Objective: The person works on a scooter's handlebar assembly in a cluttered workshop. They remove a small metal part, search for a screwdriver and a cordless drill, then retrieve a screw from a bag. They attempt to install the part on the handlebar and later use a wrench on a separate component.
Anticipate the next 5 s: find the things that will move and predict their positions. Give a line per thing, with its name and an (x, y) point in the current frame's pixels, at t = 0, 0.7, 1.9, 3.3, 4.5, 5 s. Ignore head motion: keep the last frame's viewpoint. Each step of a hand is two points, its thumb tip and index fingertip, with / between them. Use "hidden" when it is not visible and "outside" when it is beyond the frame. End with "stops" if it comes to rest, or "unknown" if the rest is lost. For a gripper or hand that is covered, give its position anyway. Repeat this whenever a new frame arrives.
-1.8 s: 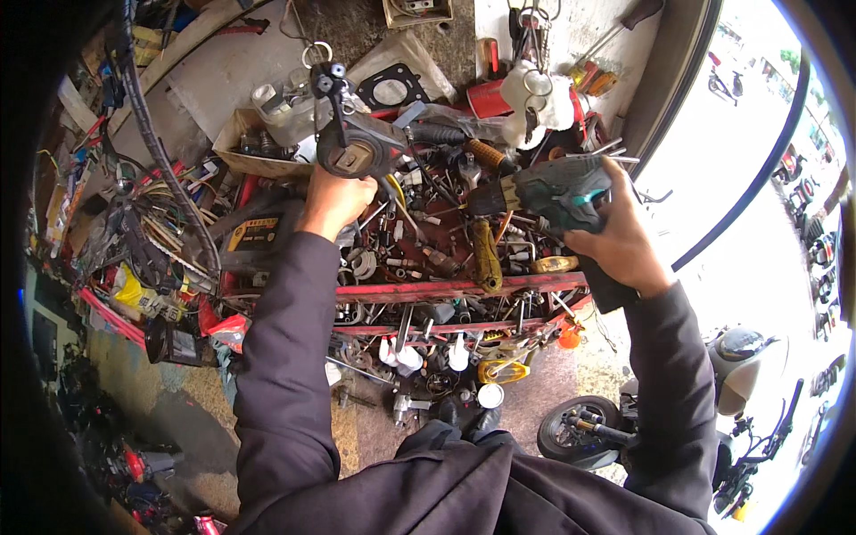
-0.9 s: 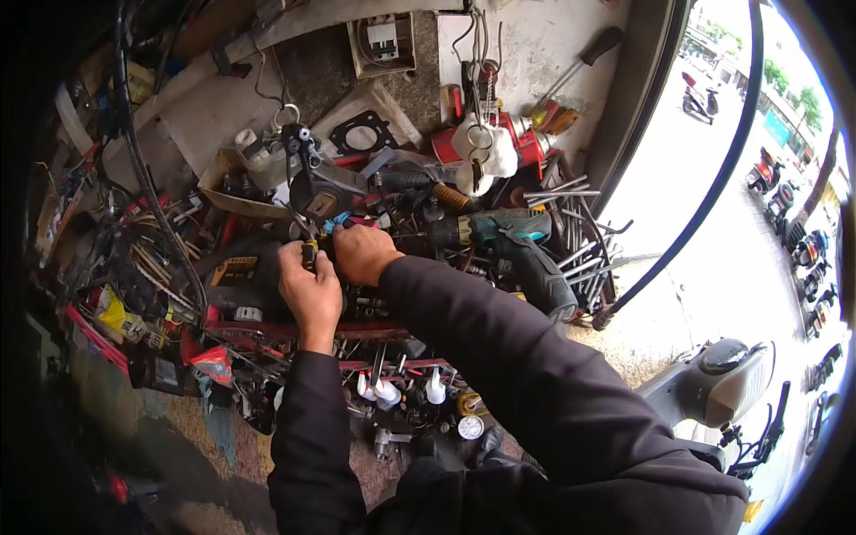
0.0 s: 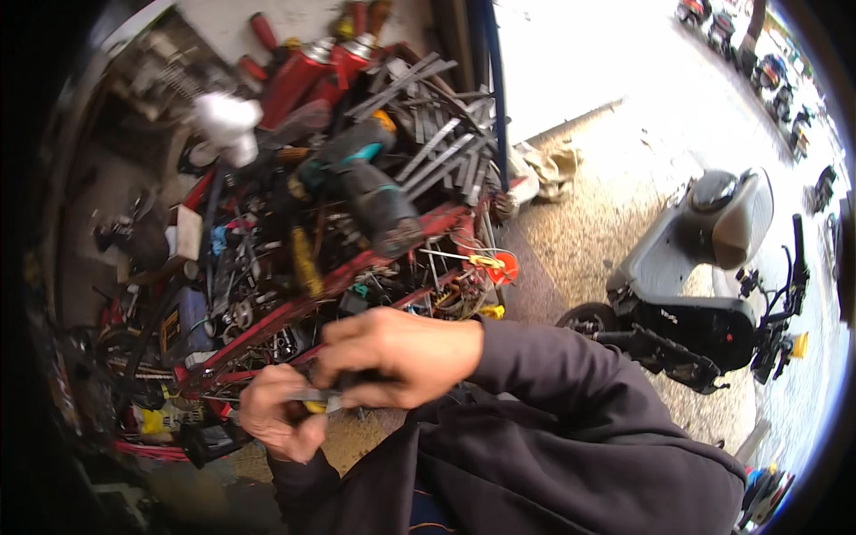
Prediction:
yellow and black screwdriver: (316, 404) (481, 220) hidden hidden hidden hidden
silver T-handle wrench: hidden hidden hidden (134, 369) (255, 266) (228, 287)
thin green wire: hidden hidden hidden hidden (237, 359) (187, 337)
left hand: (321, 418)/(294, 386) (206, 295)/(202, 286) (263, 271)/(258, 267) unknown
right hand: (353, 400)/(334, 383) (489, 225)/(488, 219) (511, 200)/(506, 199) unknown

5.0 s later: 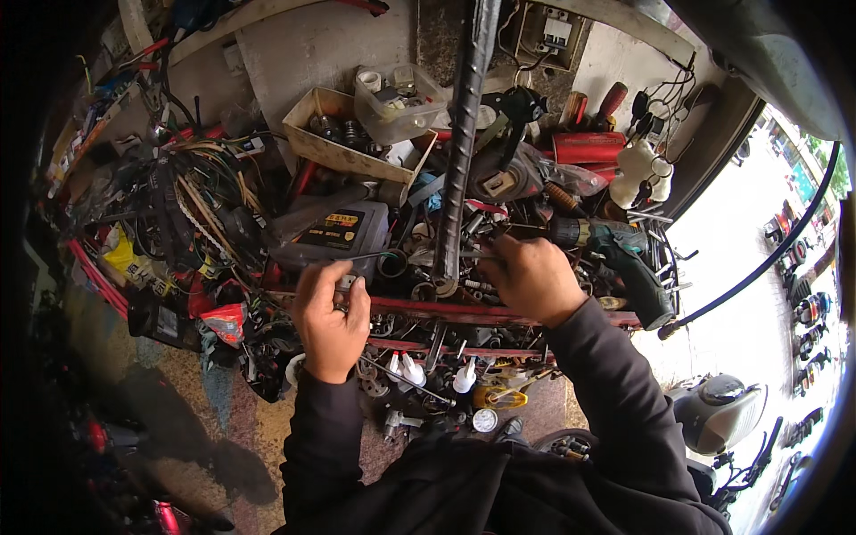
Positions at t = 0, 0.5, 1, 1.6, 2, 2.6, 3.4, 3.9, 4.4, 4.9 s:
silver T-handle wrench: (479, 254) (482, 314) (493, 327) (542, 295) (507, 278) (568, 318) (542, 328) (525, 294) (509, 332) (546, 346)
thin green wire: (368, 255) (365, 240) (370, 225) hidden hidden (361, 270) (369, 270) (374, 270) hidden hidden
left hand: (360, 285)/(351, 269) (351, 250)/(346, 248) (352, 236)/(348, 237) (356, 249)/(354, 242) (365, 256)/(360, 246) (460, 263)/(463, 264) (443, 241)/(443, 243) (452, 288)/(459, 282) (425, 261)/(426, 253) (423, 261)/(424, 251)
right hand: (487, 265)/(502, 261) (496, 316)/(511, 300) (508, 332)/(509, 308) (552, 290)/(543, 280) (531, 276)/(526, 267) (572, 291)/(569, 282) (547, 298)/(544, 286) (541, 267)/(542, 263) (521, 297)/(518, 288) (543, 307)/(541, 299)

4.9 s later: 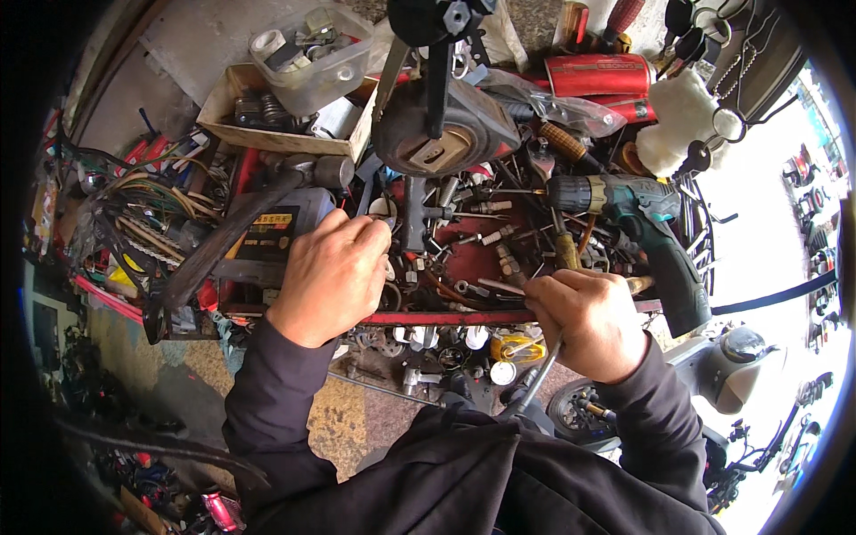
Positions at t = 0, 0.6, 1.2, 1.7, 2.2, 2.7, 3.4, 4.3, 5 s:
teal cordless drill: (639, 214) (639, 214) (639, 214) (639, 214) (639, 214) (639, 214) (639, 214) (634, 227) (575, 401)
silver T-handle wrench: (538, 374) (530, 337) (462, 258) (484, 344) (441, 289) (466, 285) (441, 292) (471, 248) (471, 248)
black-handled T-shaped tool: (415, 214) (415, 214) (415, 214) (415, 214) (418, 238) (424, 262) stops
left hand: (379, 256)/(376, 246) (380, 261)/(379, 254) (374, 258)/(377, 255) (377, 258)/(377, 255) (382, 263)/(382, 257) (394, 274)/(399, 266) (396, 273)/(393, 266) (399, 279)/(399, 273) (381, 256)/(379, 255)
right hand: (541, 305)/(537, 297) (527, 279)/(523, 268) (500, 221)/(495, 205) (520, 301)/(500, 276) (473, 252)/(464, 235) (489, 234)/(486, 217) (481, 264)/(480, 246) (656, 279)/(670, 206) (602, 446)/(605, 383)

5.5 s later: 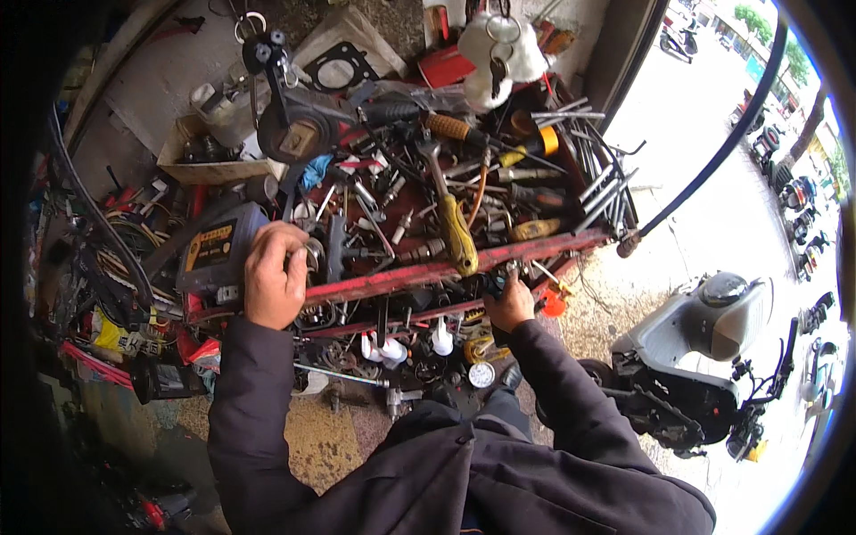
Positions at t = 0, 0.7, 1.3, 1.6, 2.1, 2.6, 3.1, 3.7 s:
teal cordless drill: (498, 281) (478, 293) hidden hidden hidden hidden hidden hidden
left hand: (298, 250)/(295, 250) (296, 260)/(293, 258) (417, 297)/(419, 296) (434, 288)/(435, 283) (392, 191)/(378, 152) (368, 230)/(368, 216) (397, 231)/(393, 203) (389, 234)/(380, 216)
right hand: (486, 297)/(505, 278) (465, 358)/(457, 337) (439, 304)/(435, 289) (446, 295)/(449, 282) (490, 237)/(499, 230) stops

